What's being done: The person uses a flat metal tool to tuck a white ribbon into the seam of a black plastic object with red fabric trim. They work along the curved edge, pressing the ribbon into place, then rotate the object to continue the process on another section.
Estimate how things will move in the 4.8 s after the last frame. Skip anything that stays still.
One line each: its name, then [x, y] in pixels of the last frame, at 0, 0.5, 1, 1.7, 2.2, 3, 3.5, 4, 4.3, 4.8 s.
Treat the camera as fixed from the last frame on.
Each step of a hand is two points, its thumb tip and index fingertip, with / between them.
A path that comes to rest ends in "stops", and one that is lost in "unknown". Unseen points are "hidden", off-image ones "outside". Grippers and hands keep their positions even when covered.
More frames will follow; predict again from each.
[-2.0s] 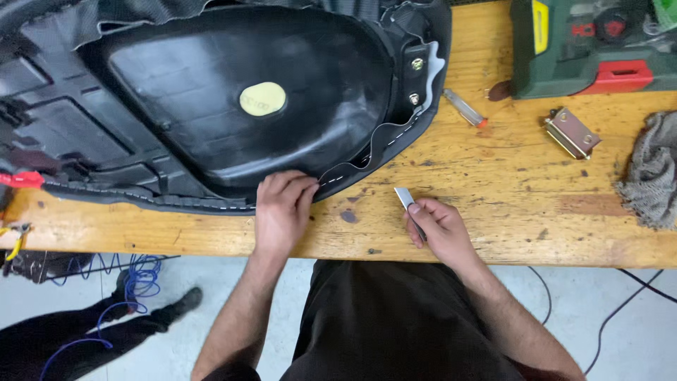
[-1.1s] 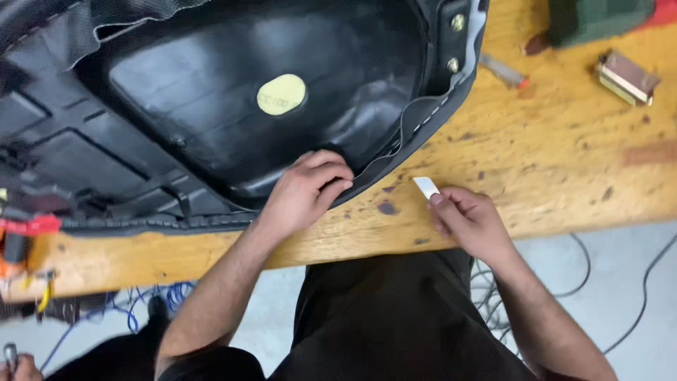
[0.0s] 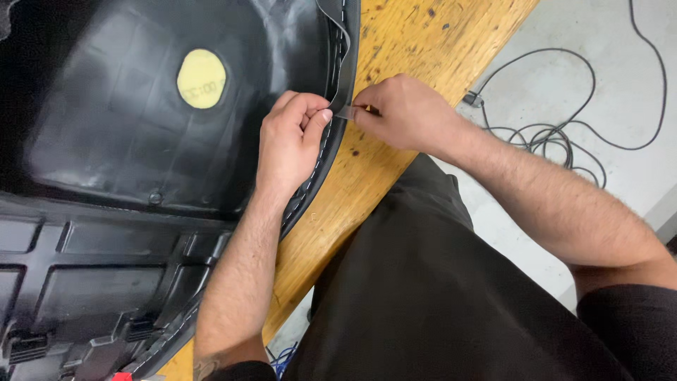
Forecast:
flat metal blade: [346, 112] [349, 112] [344, 116] [341, 120] [340, 124] [338, 132] [335, 136] [334, 139] [333, 137] [330, 143]
right hand: [354, 112]/[363, 121] [359, 112]/[364, 127] [353, 118]/[355, 131] [348, 121]/[350, 132] [351, 125]/[349, 136] [350, 133]/[354, 148] [345, 136]/[350, 153] [349, 139]/[351, 157] [349, 140]/[349, 154] [341, 143]/[349, 166]

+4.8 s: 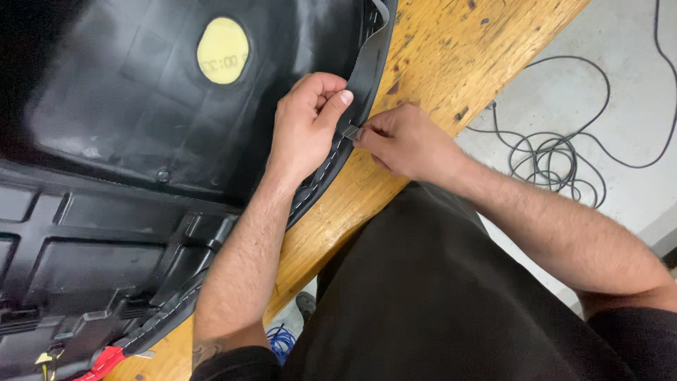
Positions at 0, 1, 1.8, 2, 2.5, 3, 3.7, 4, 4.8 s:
flat metal blade: [352, 133] [348, 144] [362, 147] [359, 146] [358, 144] [355, 143] [355, 143] [353, 143] [348, 147]
grey-white fabric strip: [369, 57] [367, 58] [387, 86] [376, 79] [383, 88] [377, 97] [373, 96] [368, 92] [369, 91]
left hand: [347, 92]/[344, 90] [344, 95]/[344, 93] [359, 127]/[350, 135] [355, 135]/[336, 139] [345, 142]/[328, 159] [336, 151]/[333, 158] [342, 126]/[342, 129] [340, 121]/[337, 126] [337, 121]/[335, 125]
right hand: [364, 135]/[370, 160] [355, 146]/[383, 168] [364, 146]/[369, 166] [367, 147]/[366, 163] [368, 147]/[363, 158] [369, 145]/[366, 161] [366, 146]/[368, 163] [365, 145]/[369, 165] [363, 151]/[367, 177]

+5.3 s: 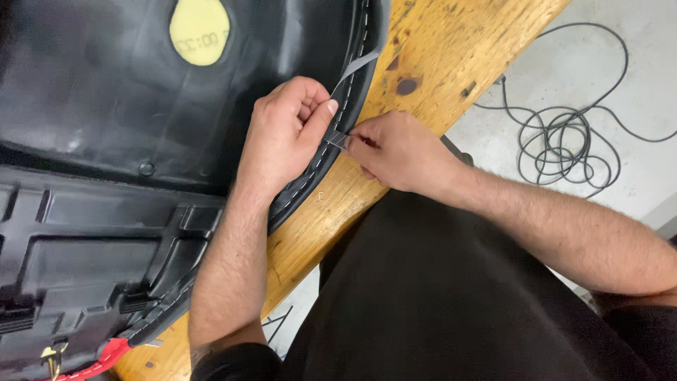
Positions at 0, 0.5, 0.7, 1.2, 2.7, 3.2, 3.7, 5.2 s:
flat metal blade: [337, 139] [333, 145] [332, 145] [333, 146] [320, 167] [314, 174] [322, 171] [356, 204]
grey-white fabric strip: [359, 64] [357, 63] [357, 62] [358, 62] [355, 61] [353, 59] [362, 74] [310, 77]
left hand: [329, 103]/[327, 105] [329, 103]/[326, 105] [328, 103]/[326, 107] [328, 102]/[326, 105] [329, 102]/[324, 107] [329, 100]/[324, 105] [340, 117]/[321, 121] [289, 173]/[289, 170]
right hand: [352, 143]/[352, 163] [346, 148]/[355, 175] [348, 150]/[364, 177] [348, 150]/[358, 176] [326, 169]/[353, 192] [328, 178]/[327, 198] [335, 174]/[343, 194] [373, 203]/[373, 216]

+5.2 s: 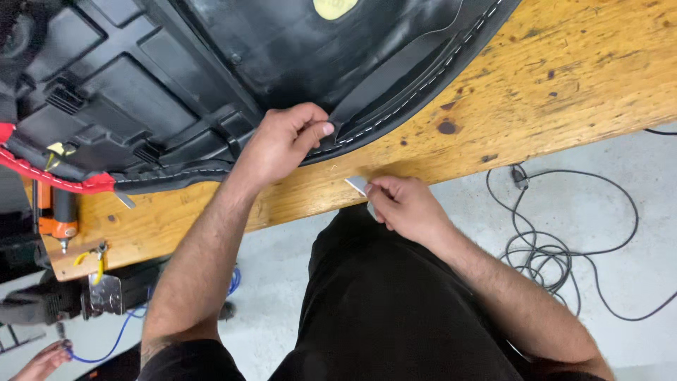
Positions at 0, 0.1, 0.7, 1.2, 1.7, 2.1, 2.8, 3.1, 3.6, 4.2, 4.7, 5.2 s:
flat metal blade: [359, 185] [359, 179] [360, 162] [365, 158] [348, 153] [343, 153] [337, 156] [334, 158] [328, 158] [318, 162] [313, 164] [309, 165]
grey-white fabric strip: [386, 74] [385, 87] [381, 104] [405, 101] [387, 103] [379, 101] [383, 103] [385, 101] [384, 102] [378, 101] [378, 100] [372, 100]
left hand: [327, 130]/[329, 129] [332, 143]/[330, 132] [334, 149]/[342, 137] [341, 150]/[341, 149] [342, 136]/[332, 135] [342, 134]/[332, 135] [344, 136]/[332, 133] [343, 132]/[333, 134] [342, 133]/[329, 130] stops
right hand: [371, 192]/[365, 202] [373, 187]/[365, 195] [366, 176]/[360, 177] [368, 177]/[362, 177] [354, 165]/[355, 169] [349, 162]/[346, 169] [339, 160]/[338, 183] [341, 167]/[332, 182] [333, 166]/[331, 190] [326, 172]/[324, 197] [315, 167]/[313, 194] [310, 170]/[308, 192]

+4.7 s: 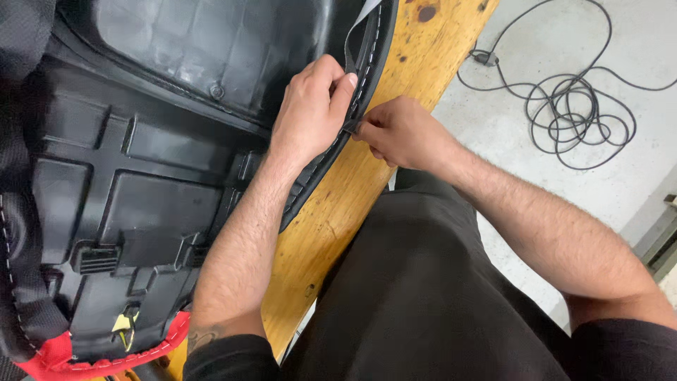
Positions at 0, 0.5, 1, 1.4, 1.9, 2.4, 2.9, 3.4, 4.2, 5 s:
flat metal blade: [351, 128] [348, 132] [345, 137] [345, 143] [348, 145] [350, 139] [352, 134] [347, 136] [353, 140] [346, 144]
grey-white fabric strip: [362, 16] [359, 16] [360, 17] [369, 29] [389, 63] [389, 70] [391, 73] [372, 61] [370, 73] [364, 81]
left hand: [349, 76]/[334, 91] [349, 74]/[335, 89] [351, 74]/[334, 91] [357, 83]/[339, 101] [337, 131]/[329, 117] [324, 149]/[318, 157] [334, 149]/[335, 128] [333, 148]/[322, 139] [333, 138]/[324, 147] [332, 135]/[325, 143]
right hand: [355, 131]/[375, 153] [353, 136]/[369, 156] [351, 140]/[371, 161] [350, 147]/[360, 167] [359, 146]/[353, 153] [365, 145]/[357, 152] [368, 141]/[359, 146] [361, 137]/[349, 143] [368, 144]/[363, 154] [359, 147]/[353, 155]

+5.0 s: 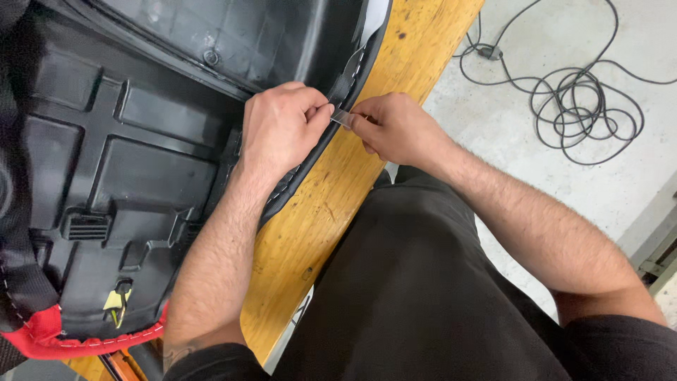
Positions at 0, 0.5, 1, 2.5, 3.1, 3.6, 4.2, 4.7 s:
flat metal blade: [342, 117] [339, 121] [338, 124] [326, 137] [322, 144] [317, 150] [313, 155] [315, 150]
grey-white fabric strip: [360, 51] [356, 55] [355, 55] [353, 56] [350, 58] [350, 58] [351, 56] [364, 84]
left hand: [328, 108]/[321, 116] [326, 107]/[320, 117] [325, 106]/[321, 117] [325, 102]/[316, 113] [328, 102]/[318, 110] [326, 101]/[316, 113] [326, 101]/[316, 110] [295, 150]/[289, 150]
right hand: [355, 120]/[349, 130] [349, 123]/[349, 135] [349, 126]/[345, 143] [336, 138]/[331, 156] [326, 143]/[327, 161] [321, 150]/[335, 172] [318, 154]/[322, 176] [327, 152]/[326, 164]

